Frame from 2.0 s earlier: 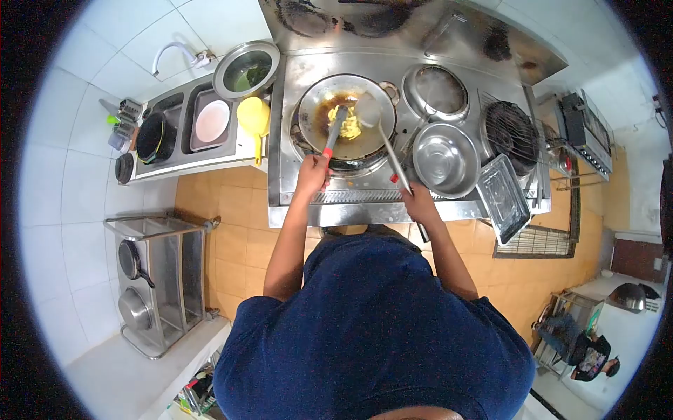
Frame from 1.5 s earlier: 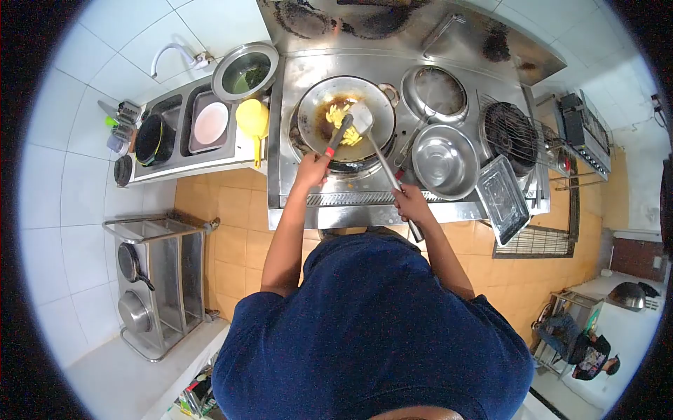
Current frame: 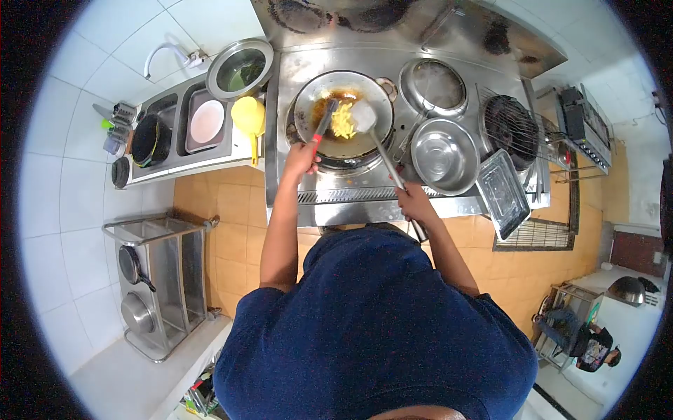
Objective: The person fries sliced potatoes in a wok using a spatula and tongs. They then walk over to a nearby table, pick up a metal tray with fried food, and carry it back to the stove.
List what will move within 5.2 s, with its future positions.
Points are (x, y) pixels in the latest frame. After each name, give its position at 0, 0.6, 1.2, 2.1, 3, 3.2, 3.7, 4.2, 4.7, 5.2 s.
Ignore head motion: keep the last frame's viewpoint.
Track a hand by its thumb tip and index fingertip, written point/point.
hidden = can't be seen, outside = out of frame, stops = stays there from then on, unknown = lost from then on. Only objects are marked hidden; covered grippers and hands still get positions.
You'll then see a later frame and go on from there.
long metal spatula: (388, 164) (393, 153) (391, 155) (395, 159) (398, 163) (398, 164) (403, 162) (404, 153) (394, 156) (404, 155)
left hand: (314, 139)/(314, 148) (315, 138)/(317, 148) (316, 139)/(317, 149) (320, 148)/(324, 160) (316, 150)/(318, 160) (323, 150)/(326, 160) (315, 145)/(315, 155) (313, 142)/(317, 151) (317, 145)/(320, 156) (313, 144)/(312, 155)
right hand: (398, 190)/(401, 198) (397, 178)/(401, 183) (396, 180)/(398, 185) (403, 189)/(406, 191) (408, 192)/(410, 200) (406, 192)/(408, 199) (409, 186)/(411, 188) (408, 178)/(410, 182) (402, 184)/(404, 192) (410, 181)/(412, 181)

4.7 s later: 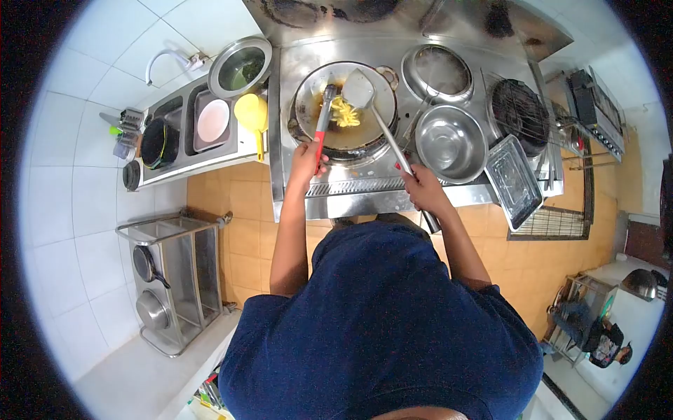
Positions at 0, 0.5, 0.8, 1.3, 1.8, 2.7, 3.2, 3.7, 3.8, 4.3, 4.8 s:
red-handled metal tongs: (322, 124) (318, 123) (330, 121) (318, 126) (336, 129) (324, 121) (322, 123) (329, 121) (326, 125) (318, 122) (323, 125)
long metal spatula: (394, 145) (406, 144) (387, 151) (402, 147) (394, 150) (399, 153) (394, 150) (388, 153) (386, 150) (408, 143) (389, 150)
right hand: (403, 174)/(406, 181) (413, 170)/(416, 170) (394, 175)/(396, 181) (408, 172)/(412, 171) (402, 172)/(403, 178) (405, 177)/(408, 177) (403, 176)/(405, 171) (396, 179)/(397, 184) (396, 181)/(397, 185) (416, 172)/(422, 174) (398, 181)/(402, 182)

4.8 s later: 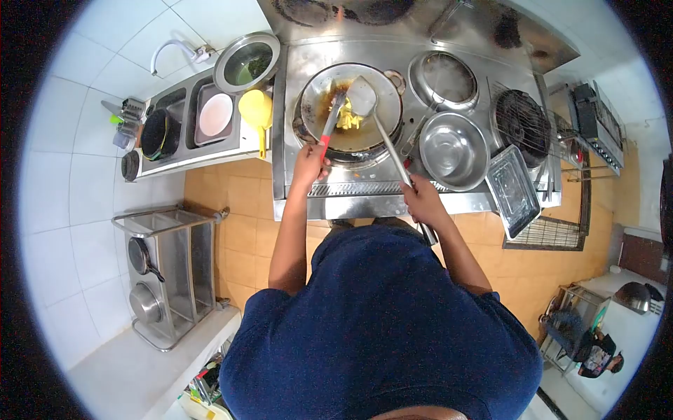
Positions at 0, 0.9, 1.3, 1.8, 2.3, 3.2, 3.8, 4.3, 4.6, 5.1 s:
red-handled metal tongs: (329, 126) (330, 126) (325, 126) (329, 130) (325, 120) (322, 124) (344, 130) (321, 117) (333, 113) (326, 136)
long metal spatula: (394, 154) (395, 153) (412, 143) (394, 155) (408, 155) (389, 161) (420, 145) (396, 162) (426, 144) (391, 138)
sliced potatoes: (347, 113) (347, 117) (351, 110) (342, 116) (351, 109) (344, 120) (363, 107) (338, 115) (361, 105) (348, 117)
left hand: (322, 143)/(324, 151) (324, 143)/(325, 151) (320, 141)/(319, 151) (325, 147)/(326, 155) (323, 132)/(319, 143) (319, 139)/(314, 152) (335, 143)/(335, 154) (316, 132)/(314, 142) (326, 125)/(323, 136) (318, 149)/(325, 162)
right hand: (402, 186)/(405, 187) (404, 183)/(405, 188) (419, 173)/(421, 174) (405, 184)/(406, 190) (416, 186)/(420, 188) (399, 189)/(402, 189) (425, 173)/(430, 174) (412, 188)/(412, 190) (436, 174)/(438, 176) (404, 162)/(408, 164)

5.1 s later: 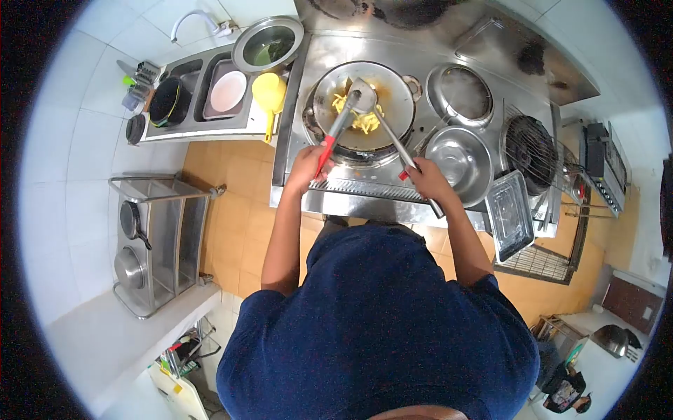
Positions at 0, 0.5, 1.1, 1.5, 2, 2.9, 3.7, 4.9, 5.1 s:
red-handled metal tongs: (334, 131) (343, 125) (343, 130) (338, 130) (339, 136) (341, 129) (351, 127) (335, 128) (342, 131)
long metal spatula: (399, 144) (418, 148) (408, 147) (414, 156) (397, 166) (396, 167) (404, 171) (418, 156) (401, 164)
sliced potatoes: (360, 115) (369, 111) (364, 115) (366, 112) (362, 115) (370, 117) (373, 116) (373, 109) (367, 112)
left hand: (325, 143)/(329, 156) (333, 137)/(336, 148) (335, 147)/(336, 156) (331, 147)/(329, 154) (330, 150)/(331, 162) (331, 137)/(332, 148) (340, 135)/(340, 146) (325, 141)/(326, 152) (332, 142)/(332, 153)
right hand: (408, 169)/(411, 172) (426, 171)/(429, 170) (412, 171)/(417, 174) (422, 183)/(426, 188) (403, 193)/(401, 195) (393, 190)/(397, 191) (405, 198)/(406, 196) (415, 185)/(418, 181) (402, 193)/(400, 195)

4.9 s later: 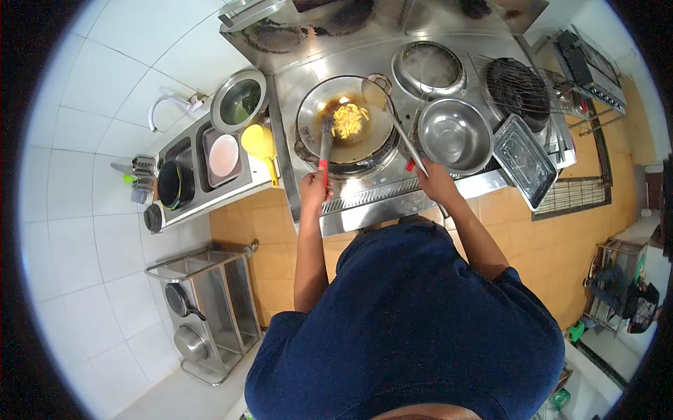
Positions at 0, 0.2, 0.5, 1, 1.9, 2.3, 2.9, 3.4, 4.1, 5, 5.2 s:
red-handled metal tongs: (325, 150) (332, 151) (323, 147) (322, 144) (327, 144) (330, 142) (329, 147) (337, 149) (378, 161) (414, 198) (412, 198)
long metal spatula: (408, 143) (397, 157) (404, 151) (392, 157) (415, 143) (397, 159) (409, 151) (395, 155) (379, 168) (409, 192) (406, 192)
sliced potatoes: (349, 120) (345, 124) (344, 124) (341, 131) (351, 120) (347, 134) (351, 122) stops
left hand: (320, 165)/(326, 175) (327, 164)/(332, 173) (320, 162)/(325, 172) (319, 157)/(323, 168) (323, 157)/(326, 167) (326, 154)/(330, 164) (324, 160)/(330, 170) (335, 164)/(345, 175) (384, 185)/(385, 187) (428, 223)/(423, 220) (426, 223)/(420, 217)
right hand: (417, 171)/(419, 166) (409, 183)/(409, 186) (417, 180)/(417, 174) (403, 181)/(406, 187) (426, 168)/(427, 165) (407, 183)/(410, 190) (422, 178)/(422, 178) (402, 177)/(402, 181) (389, 180)/(385, 183) (424, 222)/(422, 222) (416, 215)/(413, 217)

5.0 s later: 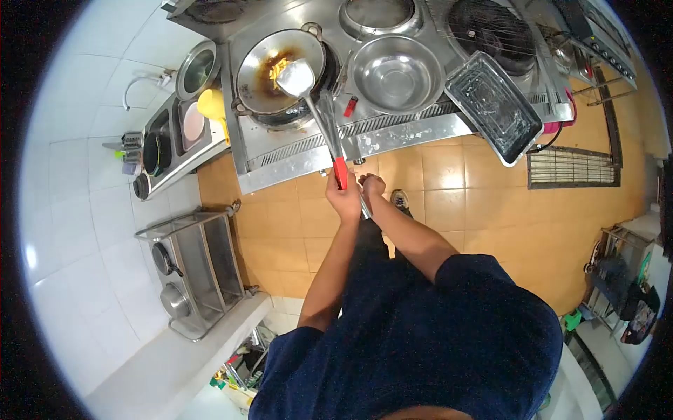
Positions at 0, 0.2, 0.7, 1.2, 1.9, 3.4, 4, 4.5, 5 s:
red-handled metal tongs: (333, 142) (331, 141) (329, 143) (322, 141) (318, 143) (277, 109) (279, 83) (258, 109) (252, 102)
long metal spatula: (327, 135) (324, 136) (323, 139) (315, 137) (312, 139) (272, 113) (273, 93) (325, 72) (303, 93)
left hand: (351, 170)/(347, 166) (348, 169)/(342, 163) (346, 171)/(340, 167) (338, 170)/(332, 165) (336, 171)/(330, 165) (287, 146)/(280, 135) (290, 114)/(288, 112) (263, 125)/(271, 135) (254, 112)/(265, 118)
right hand: (369, 173)/(366, 172) (367, 167)/(364, 169) (360, 160)/(358, 157) (363, 160)/(358, 158) (362, 158)/(359, 157) (281, 141)/(283, 145) (279, 106)/(296, 111) (348, 102)/(352, 87) (328, 120)/(333, 106)

